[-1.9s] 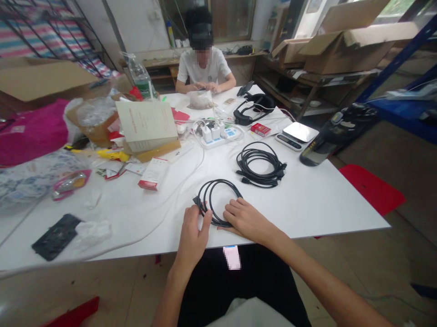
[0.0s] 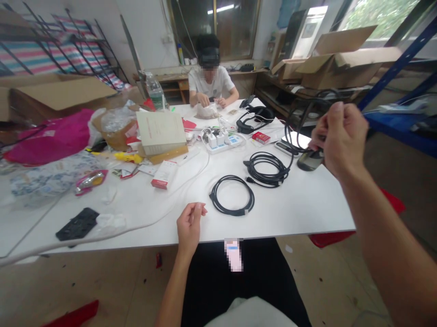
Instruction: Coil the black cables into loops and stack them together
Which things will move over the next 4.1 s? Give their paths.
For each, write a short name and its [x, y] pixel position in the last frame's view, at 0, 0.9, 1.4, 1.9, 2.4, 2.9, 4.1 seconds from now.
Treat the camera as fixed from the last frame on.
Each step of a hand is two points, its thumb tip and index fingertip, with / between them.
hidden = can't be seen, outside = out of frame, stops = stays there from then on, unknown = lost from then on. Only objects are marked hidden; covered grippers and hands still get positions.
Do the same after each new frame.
black cable: [306, 123] [269, 202] [276, 209] [258, 192] [227, 193] [227, 192] [232, 189]
left hand: [200, 204]/[205, 207] [195, 199]/[207, 195] [183, 201]/[192, 197] [209, 193]/[222, 194] [218, 189]/[224, 189] [220, 194]/[212, 187] [232, 209]/[231, 196]

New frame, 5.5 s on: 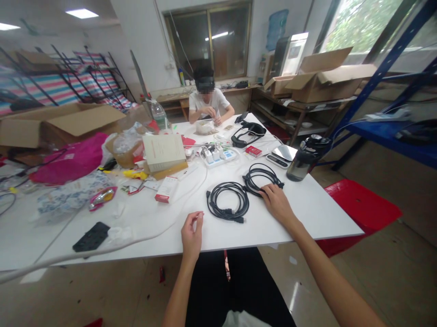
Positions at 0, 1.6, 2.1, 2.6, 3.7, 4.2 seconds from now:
black cable: [263, 179] [280, 148] [278, 183] [255, 203] [225, 196] hidden
left hand: [201, 214]/[202, 213] [235, 185]/[249, 192] [199, 188]/[205, 182] [205, 202]/[214, 198] [215, 191]/[213, 194] [226, 220]/[225, 204]

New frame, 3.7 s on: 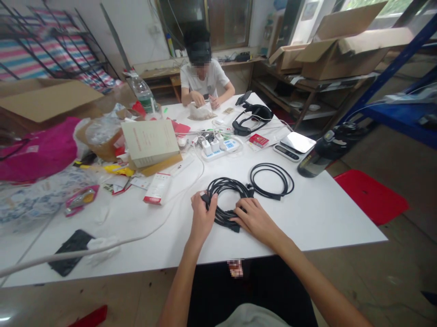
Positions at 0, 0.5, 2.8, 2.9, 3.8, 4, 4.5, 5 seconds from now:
black cable: [271, 181] [270, 180] [277, 216] [268, 230] [239, 186] [226, 181] hidden hidden
stack of coiled black cables: hidden [230, 203] [226, 197] [226, 197] [227, 196] [225, 188] [227, 186] [229, 192]
left hand: [216, 195]/[212, 198] [229, 230]/[228, 211] [202, 238]/[211, 233] [205, 237]/[213, 231] [224, 195]/[224, 198] [214, 185]/[208, 180] [217, 182]/[211, 171] [217, 189]/[217, 174]
right hand: [232, 218]/[236, 215] [261, 200]/[266, 193] unknown

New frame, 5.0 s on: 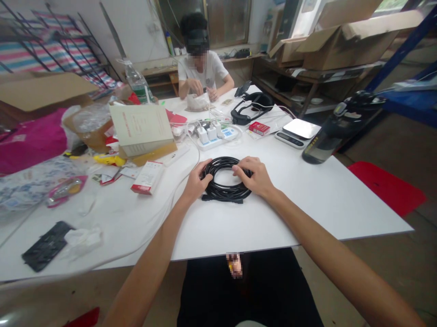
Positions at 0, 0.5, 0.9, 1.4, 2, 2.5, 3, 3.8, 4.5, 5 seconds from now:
stack of coiled black cables: [226, 179] [232, 183] [232, 183] [232, 183] [232, 183] [232, 183] [230, 179] [257, 153] stops
left hand: [213, 175]/[213, 160] [209, 165]/[214, 165] [197, 156]/[203, 156] [189, 153]/[199, 154] [184, 153]/[196, 154] [179, 155]/[191, 155] [178, 155]/[188, 155] stops
right hand: [233, 168]/[235, 175] [250, 150]/[248, 153] [273, 142]/[265, 152] [276, 140]/[266, 154] [277, 140]/[267, 156] [285, 139]/[270, 155] [225, 207]/[237, 193] [276, 140]/[279, 143] [263, 147]/[268, 145] [246, 163]/[252, 159]

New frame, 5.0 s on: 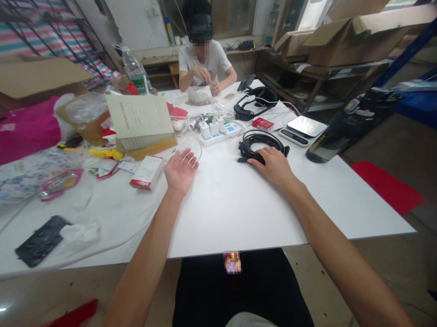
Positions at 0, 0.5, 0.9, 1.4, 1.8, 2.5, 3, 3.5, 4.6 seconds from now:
black cable: hidden [264, 147] [275, 118] [242, 87] [215, 170] [214, 175] [226, 160] [245, 129] [220, 168]
left hand: [178, 151]/[187, 150] [179, 150]/[188, 150] [180, 149]/[189, 149] [198, 151]/[211, 155] [210, 160]/[215, 162] [213, 174]/[214, 169] [216, 174]/[216, 172] [211, 167]/[212, 163] [202, 155]/[202, 157]
right hand: [249, 160]/[254, 156] [255, 148]/[261, 148] [275, 103]/[280, 117] [255, 59]/[244, 77] [205, 161]/[218, 163] [224, 200]/[222, 189] [219, 149]/[230, 155] [282, 46]/[270, 75] [223, 188]/[218, 185]

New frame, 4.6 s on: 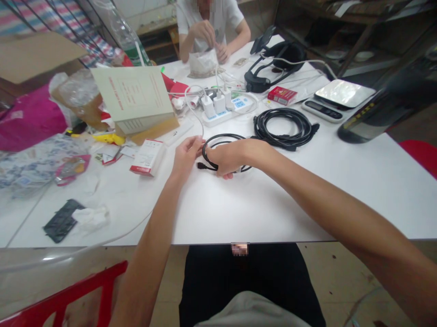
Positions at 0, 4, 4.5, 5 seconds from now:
black cable: hidden [233, 104] [231, 110] [223, 121]
black cable: [225, 153] [235, 176] stops
left hand: [203, 137]/[204, 140] [223, 171]/[227, 158] stops
right hand: [228, 176]/[223, 172] [228, 70]/[240, 94] outside/[324, 36] unknown

